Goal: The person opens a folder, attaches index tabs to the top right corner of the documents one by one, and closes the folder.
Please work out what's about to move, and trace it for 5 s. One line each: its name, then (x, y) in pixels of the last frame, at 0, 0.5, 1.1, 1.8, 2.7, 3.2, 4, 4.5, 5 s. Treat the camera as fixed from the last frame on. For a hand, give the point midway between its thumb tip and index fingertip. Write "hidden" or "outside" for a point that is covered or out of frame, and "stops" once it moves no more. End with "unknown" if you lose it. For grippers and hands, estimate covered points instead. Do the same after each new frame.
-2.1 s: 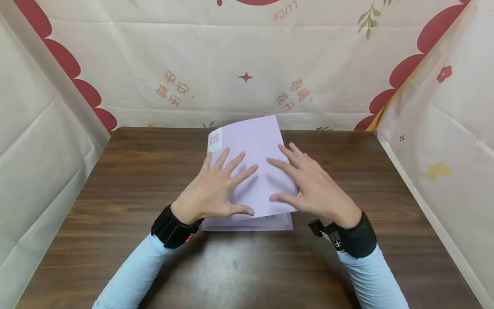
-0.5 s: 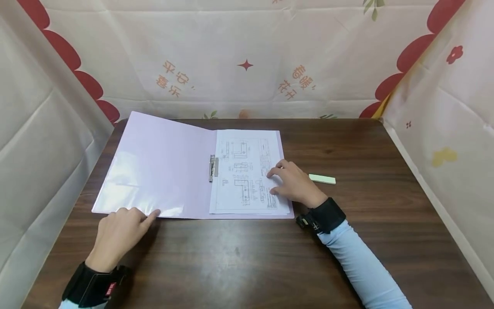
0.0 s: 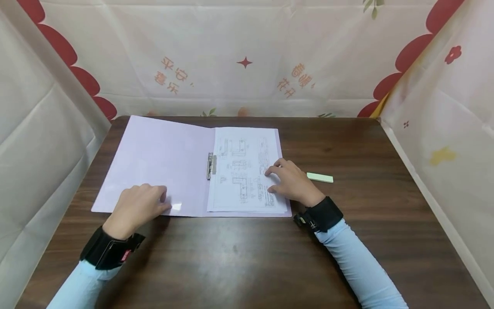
pale green index tab: hidden hidden hidden hidden (322, 171) (324, 169) (350, 156) (332, 153) (279, 130)
left hand: (174, 203) (229, 184) (243, 185) (259, 187) (319, 185) (319, 183) (319, 182) (306, 182) (278, 190)
right hand: (275, 183) (275, 183) (326, 176) (327, 171) (335, 166) (337, 166) (351, 158) (331, 153) (284, 130)

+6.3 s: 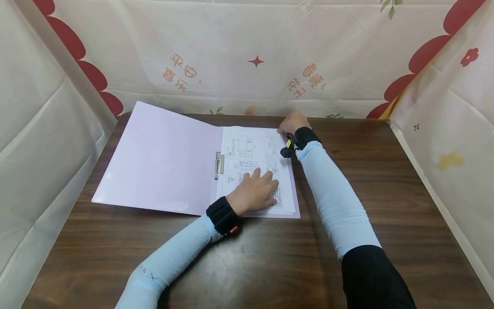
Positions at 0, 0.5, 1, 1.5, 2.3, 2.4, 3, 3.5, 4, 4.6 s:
white technical drawing sheet: (253, 168) (253, 168) (253, 168) (253, 168) (255, 164) (255, 162) (239, 156) (201, 158) (191, 162) (190, 161)
pale green index tab: (283, 130) (283, 131) (283, 131) (195, 123) stops
left hand: (285, 193) (285, 192) (285, 193) (280, 191) (259, 203) (255, 201) (225, 199) (189, 207) (194, 209) (245, 176)
right hand: (289, 131) (294, 125) (298, 122) (290, 181) (286, 189) (287, 181) (284, 197) (286, 196) stops

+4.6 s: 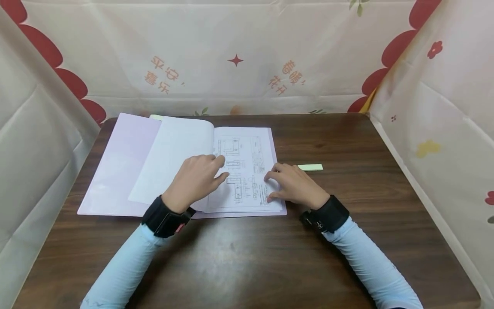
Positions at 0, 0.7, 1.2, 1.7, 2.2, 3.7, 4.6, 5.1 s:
pale green index tab: hidden hidden hidden (303, 167) (312, 168) (340, 163) (283, 136) (262, 127)
left hand: (230, 173) (239, 177) (237, 178) (273, 183) (313, 184) (315, 186) (262, 190) (261, 191)
right hand: (275, 191) (318, 168) (318, 166) (322, 159) (322, 163) (346, 161) (291, 139) (273, 129)

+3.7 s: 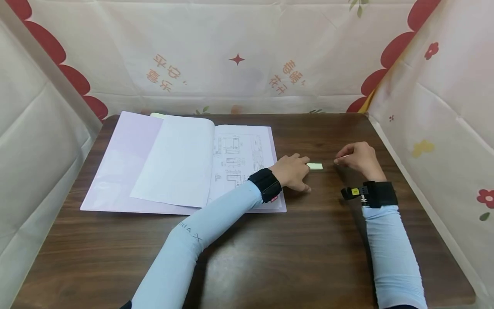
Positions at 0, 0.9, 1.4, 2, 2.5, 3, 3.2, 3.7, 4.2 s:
pale green index tab: (339, 160) (284, 134) (264, 126) (260, 125) (260, 125) (263, 126) (263, 127) (266, 115) (266, 115)
left hand: (314, 184) (262, 188) stops
right hand: (345, 160) (291, 138) (273, 128) (271, 127) (271, 127) (279, 124) (281, 124) (279, 148) (279, 189)

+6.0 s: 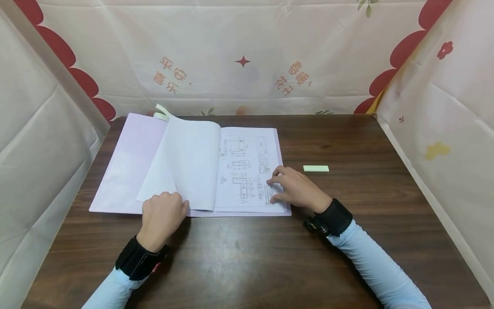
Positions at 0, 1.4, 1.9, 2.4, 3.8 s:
pale green index tab: hidden hidden hidden (318, 168) (330, 167)
left hand: (186, 208) (247, 180) (249, 181) (301, 178) (319, 182)
right hand: (277, 193) (323, 169) (327, 164) (333, 161) (344, 165)

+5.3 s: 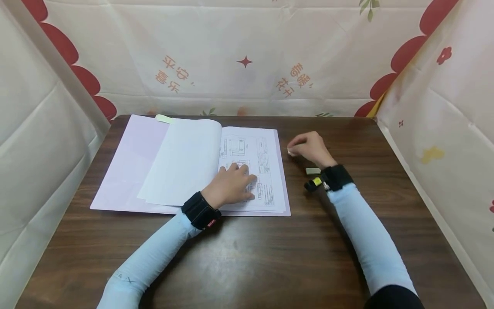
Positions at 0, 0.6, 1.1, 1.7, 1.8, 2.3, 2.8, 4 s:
pale green index tab: (292, 152) (274, 131) (273, 132) (273, 131) (273, 131) (275, 132) (280, 130) (280, 130)
left hand: (263, 188) (262, 189) (262, 189) (262, 189) (263, 189) (262, 189) (263, 189) (247, 194)
right hand: (297, 148) (278, 129) (278, 130) (285, 130) (285, 129) (284, 126) (279, 189) (287, 164)

